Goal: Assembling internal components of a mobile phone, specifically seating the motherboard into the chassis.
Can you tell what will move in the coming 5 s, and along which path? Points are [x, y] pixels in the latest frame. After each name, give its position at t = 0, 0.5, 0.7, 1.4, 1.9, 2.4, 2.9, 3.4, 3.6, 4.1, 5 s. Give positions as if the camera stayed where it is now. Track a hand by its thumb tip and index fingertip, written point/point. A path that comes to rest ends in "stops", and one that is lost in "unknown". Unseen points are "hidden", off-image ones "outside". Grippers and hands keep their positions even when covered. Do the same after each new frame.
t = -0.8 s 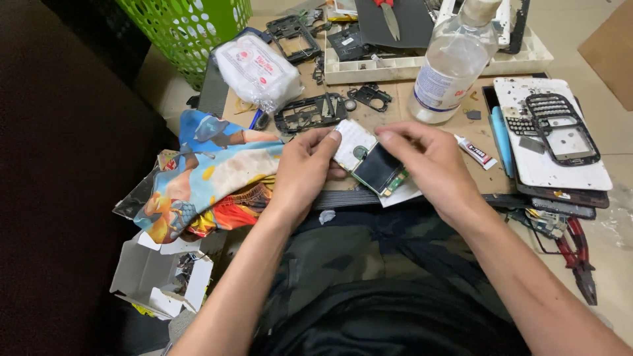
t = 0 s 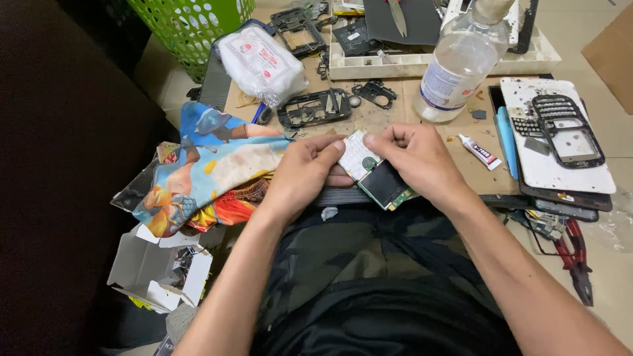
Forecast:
phone motherboard with screen and white keypad: [374, 171] [372, 170] [373, 171] [372, 171] [372, 171] [371, 170] [399, 174] [398, 169] [397, 168] [398, 173] [402, 172]
small tan piece of tape: [331, 132] [331, 132] [331, 132] [331, 132] [331, 132] [331, 132] [331, 132] [360, 148] [378, 158] [375, 150] [371, 136]
left hand: [339, 147]/[343, 140] [337, 146]/[343, 140] [336, 147]/[342, 140] [338, 148]/[343, 140] [337, 148]/[343, 139] [337, 147]/[343, 139] [322, 139]/[319, 134] [348, 141]/[348, 139] [370, 155]/[361, 158] [372, 152]/[360, 157] [359, 142]/[353, 146]
right hand: [368, 141]/[373, 157] [368, 151]/[361, 133] [367, 152]/[360, 130] [365, 150]/[361, 132] [365, 150]/[362, 130] [365, 149]/[364, 130] [392, 150]/[383, 141] [389, 159]/[393, 148] [391, 160]/[391, 150] [398, 154]/[391, 151] [407, 139]/[399, 135]

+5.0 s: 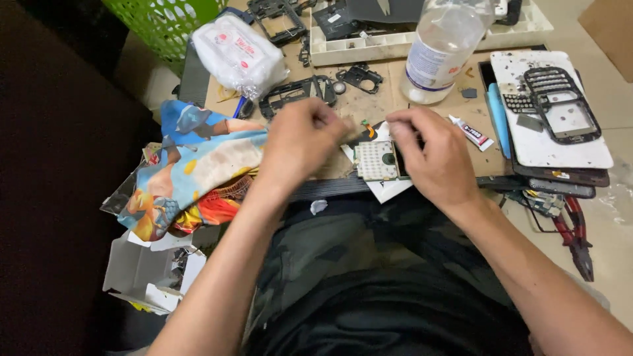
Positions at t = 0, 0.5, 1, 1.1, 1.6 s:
small tan piece of tape: [350, 127] [351, 149] [337, 127] [331, 126] [362, 149]
left hand: [342, 133]/[338, 137] [352, 147]/[339, 149] [325, 133]/[325, 127] [319, 132]/[322, 125] [353, 150]/[351, 151]
right hand: [391, 126]/[384, 122] [398, 131]/[385, 118] [393, 171]/[395, 140] [407, 153]/[402, 139] [407, 136]/[405, 141]

